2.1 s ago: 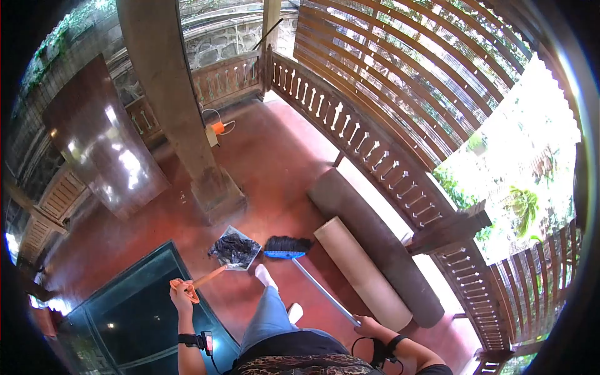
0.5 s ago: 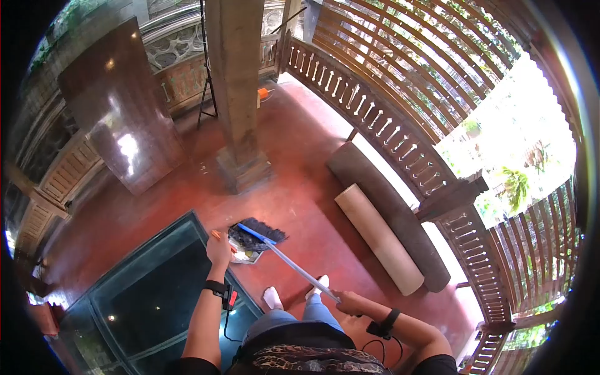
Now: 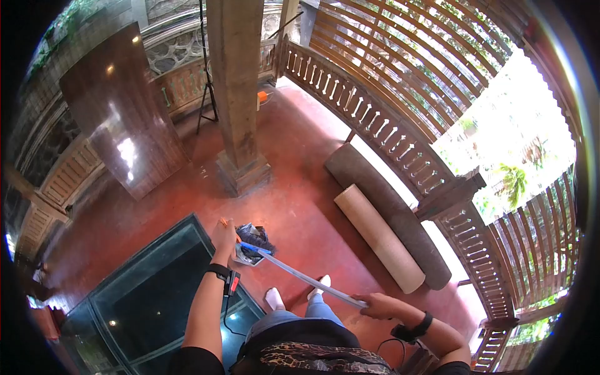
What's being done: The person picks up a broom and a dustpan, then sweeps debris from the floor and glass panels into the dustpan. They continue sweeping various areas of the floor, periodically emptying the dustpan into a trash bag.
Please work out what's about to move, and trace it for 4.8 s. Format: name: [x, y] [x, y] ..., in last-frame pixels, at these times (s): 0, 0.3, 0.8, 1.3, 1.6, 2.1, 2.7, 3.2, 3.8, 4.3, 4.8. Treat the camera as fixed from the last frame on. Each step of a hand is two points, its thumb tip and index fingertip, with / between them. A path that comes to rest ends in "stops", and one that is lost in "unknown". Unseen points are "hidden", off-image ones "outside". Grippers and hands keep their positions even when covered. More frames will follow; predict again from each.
blue broom with black bristles: [278, 263] [293, 227] [295, 210] [250, 245] [263, 275] [322, 315] [332, 249] [270, 269] [309, 322] [366, 311] [332, 271]
gray dustpan with orange handle: [246, 257] [239, 257] [231, 272] [226, 303] [230, 330] [250, 347] [249, 343] [234, 355] [275, 370] [316, 367] [331, 363]
crumpled black plastic bag: [254, 237] [253, 244] [241, 255] [228, 284] [233, 312] [251, 330] [256, 326] [240, 340] [272, 356] [317, 353] [336, 348]
left hand: [230, 222]/[229, 228] [219, 231]/[219, 238] [186, 272]/[191, 275] [181, 342]/[179, 340] outside outside outside outside outside outside outside
right hand: [365, 312]/[354, 298] [383, 296]/[376, 280] [326, 257]/[328, 254] [309, 281]/[307, 274] [333, 298]/[329, 292] [403, 339]/[394, 329] [355, 288]/[357, 285] [321, 304]/[320, 298] [390, 318]/[380, 313] [443, 309]/[438, 304] [380, 293]/[376, 285]

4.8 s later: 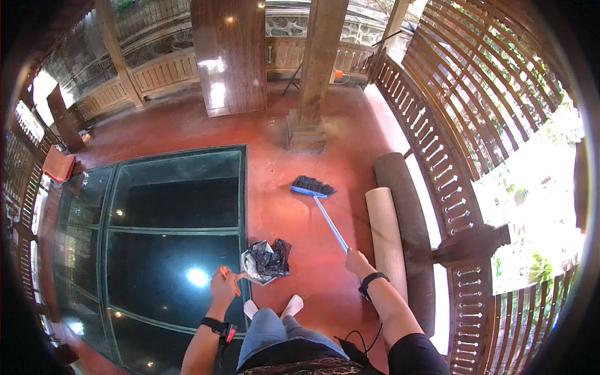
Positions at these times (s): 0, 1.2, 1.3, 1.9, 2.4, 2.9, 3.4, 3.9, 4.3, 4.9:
blue broom with black bristles: [319, 204] [355, 240] [350, 249] [283, 302] [283, 304] [280, 267] [241, 247] [279, 316] [332, 348] [350, 278]
gray dustpan with orange handle: [254, 271] [246, 268] [246, 269] [243, 272] [234, 291] [184, 298] [162, 305] [194, 326] [239, 343] [281, 353]
crumpled black plastic bag: [270, 259] [281, 265] [281, 267] [259, 274] [242, 280] [190, 290] [167, 297] [198, 317] [244, 334] [291, 346]
left hand: [231, 273]/[230, 275] [273, 246]/[270, 250] [273, 246]/[271, 249] [269, 249]/[268, 253] [190, 268]/[193, 272] [126, 303]/[130, 304] [122, 324]/[123, 322] [150, 344]/[152, 343] [185, 363]/[184, 359] [221, 374]/[219, 371]
right hand: [350, 258]/[350, 250] [367, 293]/[370, 291] [364, 305]/[367, 302] [337, 350]/[335, 348] [364, 372]/[357, 358] [287, 309]/[293, 311] [273, 301]/[278, 300] [350, 368]/[350, 360] outside [366, 322]/[367, 319]

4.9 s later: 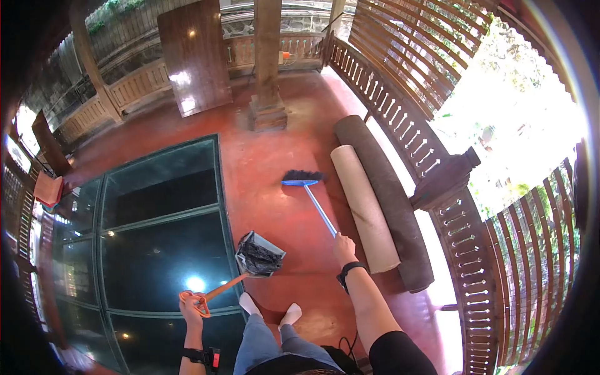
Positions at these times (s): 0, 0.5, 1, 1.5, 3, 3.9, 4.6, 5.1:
blue broom with black bristles: [309, 193] [331, 229] [251, 285] [263, 236] [325, 219] [324, 268] [252, 218] [295, 234]
gray dustpan with orange handle: [251, 266] [235, 269] [185, 279] [163, 285] [247, 238] [237, 187] [229, 189] [235, 204]
crumpled black plastic bag: [260, 257] [245, 260] [194, 272] [171, 279] [258, 232] [248, 188] [239, 186] [236, 202]
left hand: [192, 296]/[191, 294] [182, 291]/[181, 286] [144, 290]/[144, 286] [130, 298]/[131, 297] [181, 226]/[181, 225] [224, 159]/[225, 162] [243, 167]/[241, 170] [258, 186]/[257, 183]
right hand: [337, 237]/[339, 237] [350, 288]/[353, 281] [295, 358]/[297, 354] [272, 291]/[279, 287] [334, 281]/[336, 279] [275, 312]/[283, 315] [217, 291]/[228, 285] [240, 279]/[250, 283]

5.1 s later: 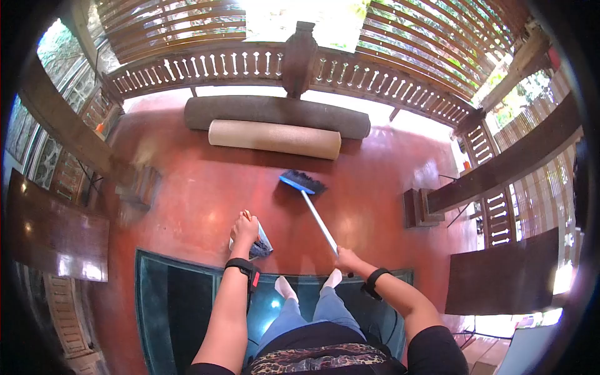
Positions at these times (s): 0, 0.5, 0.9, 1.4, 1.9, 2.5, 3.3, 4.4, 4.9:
blue broom with black bristles: [307, 201] [308, 245] [352, 230] [288, 247] [351, 228] [364, 255] [288, 321] [311, 333] [267, 358]
gray dustpan with orange handle: [261, 248] [257, 248] [259, 248] [254, 253] [243, 255] [246, 302] [241, 332] [243, 339] [244, 330]
crumpled black plastic bag: [259, 247] [261, 239] [260, 242] [261, 244] [259, 247] [260, 292] [248, 324] [254, 329] [244, 327]
left hand: [252, 217]/[244, 218] [249, 217]/[244, 219] [251, 218]/[245, 219] [248, 218]/[243, 220] [212, 242]/[214, 244] [201, 306]/[203, 305] [223, 307]/[220, 307] [230, 316]/[225, 313] [220, 313]/[220, 314]
right hand: [337, 262]/[339, 255] [378, 292]/[369, 283] [360, 285]/[361, 282] [336, 294]/[332, 289] [377, 280]/[376, 278] [378, 302]/[379, 301] [331, 365]/[331, 359] outside/[335, 373] outside

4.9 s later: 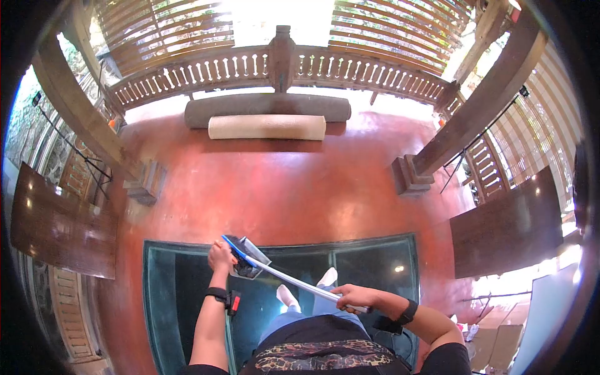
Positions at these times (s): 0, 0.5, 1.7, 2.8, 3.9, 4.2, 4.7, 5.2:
blue broom with black bristles: [267, 268] [345, 211] [380, 105] [373, 115] [421, 121] [409, 93] [389, 86] [402, 101]
gray dustpan with orange handle: [247, 265] [296, 227] [343, 131] [355, 142] [397, 128] [391, 111] [381, 91] [378, 93]
crumpled black plastic bag: [247, 262] [299, 217] [346, 124] [355, 135] [400, 123] [394, 108] [384, 89] [381, 91]
left hand: [223, 244]/[223, 250] [252, 221]/[258, 225] [320, 128]/[319, 130] [340, 154]/[338, 153] [383, 130]/[381, 129] [376, 111]/[375, 111] [370, 92]/[369, 93] [368, 89]/[365, 91]
right hand: [338, 306]/[326, 297] [415, 267]/[400, 260] [403, 132]/[402, 132] [413, 138]/[407, 136] [456, 152]/[452, 152] [433, 119]/[431, 120] [406, 109]/[405, 110] [438, 127]/[435, 128]

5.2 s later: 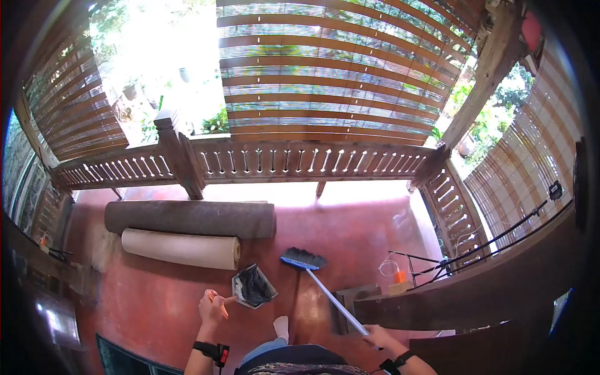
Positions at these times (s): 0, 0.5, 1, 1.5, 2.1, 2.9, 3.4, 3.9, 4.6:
blue broom with black bristles: [313, 277] [328, 237] [317, 275] [322, 348] [313, 326] outside outside outside [269, 368]
gray dustpan with orange handle: [245, 294] [249, 304] [254, 327] [257, 365] outside outside outside outside outside
crumpled black plastic bag: [254, 286] [258, 293] [260, 310] [258, 343] [260, 368] outside outside outside outside
left hand: [218, 297]/[216, 297] [216, 311]/[216, 311] [217, 343]/[217, 340] outside outside outside outside outside outside
right hand: [363, 338]/[361, 331] [349, 290]/[353, 286] [349, 331]/[350, 324] outside [340, 368]/[340, 358] outside outside outside outside

